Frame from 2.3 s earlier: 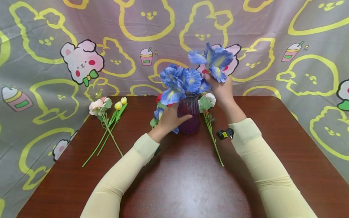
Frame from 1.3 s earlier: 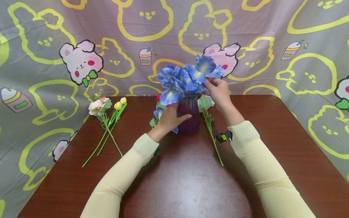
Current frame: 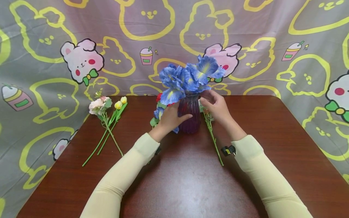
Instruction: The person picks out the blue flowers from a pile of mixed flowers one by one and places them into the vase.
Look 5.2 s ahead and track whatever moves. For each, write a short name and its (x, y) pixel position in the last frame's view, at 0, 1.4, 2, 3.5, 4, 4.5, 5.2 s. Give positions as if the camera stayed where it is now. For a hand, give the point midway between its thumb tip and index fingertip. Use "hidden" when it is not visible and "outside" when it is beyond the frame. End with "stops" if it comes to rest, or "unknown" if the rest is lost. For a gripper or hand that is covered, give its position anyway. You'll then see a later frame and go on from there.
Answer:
left hand: (187, 107) (188, 109) (187, 107) (146, 137) (142, 144) stops
right hand: (200, 94) (190, 100) stops

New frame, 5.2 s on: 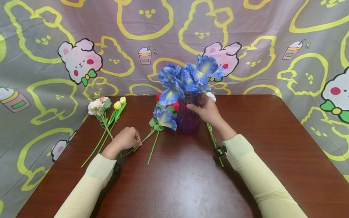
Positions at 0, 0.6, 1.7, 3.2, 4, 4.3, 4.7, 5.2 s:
blue iris flower: (165, 117) (162, 113) (148, 97) (134, 76) (172, 83) (192, 84) (206, 86) (213, 87)
left hand: (138, 145) (139, 142) (140, 132) (150, 116) (170, 119) (179, 122) (184, 125) (188, 124)
right hand: (190, 100) (190, 100) (189, 100) (193, 100) (198, 102) (196, 105) stops

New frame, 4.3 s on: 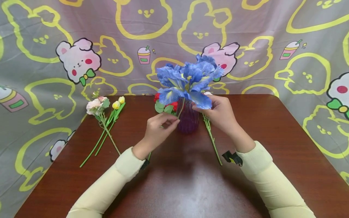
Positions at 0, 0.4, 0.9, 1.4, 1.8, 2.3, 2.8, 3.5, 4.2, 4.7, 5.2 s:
blue iris flower: (191, 83) (205, 85) (211, 86) (216, 85) (231, 78) (251, 63) (279, 52) (278, 41) (230, 58) (216, 67) (207, 70)
left hand: (178, 122) (183, 124) (186, 123) (188, 123) (184, 119) (181, 110) (184, 107) stops
right hand: (195, 105) (193, 105) (194, 106) (197, 105) (208, 97) (223, 85) (239, 73) (238, 64) (208, 76) (201, 82) (197, 85)

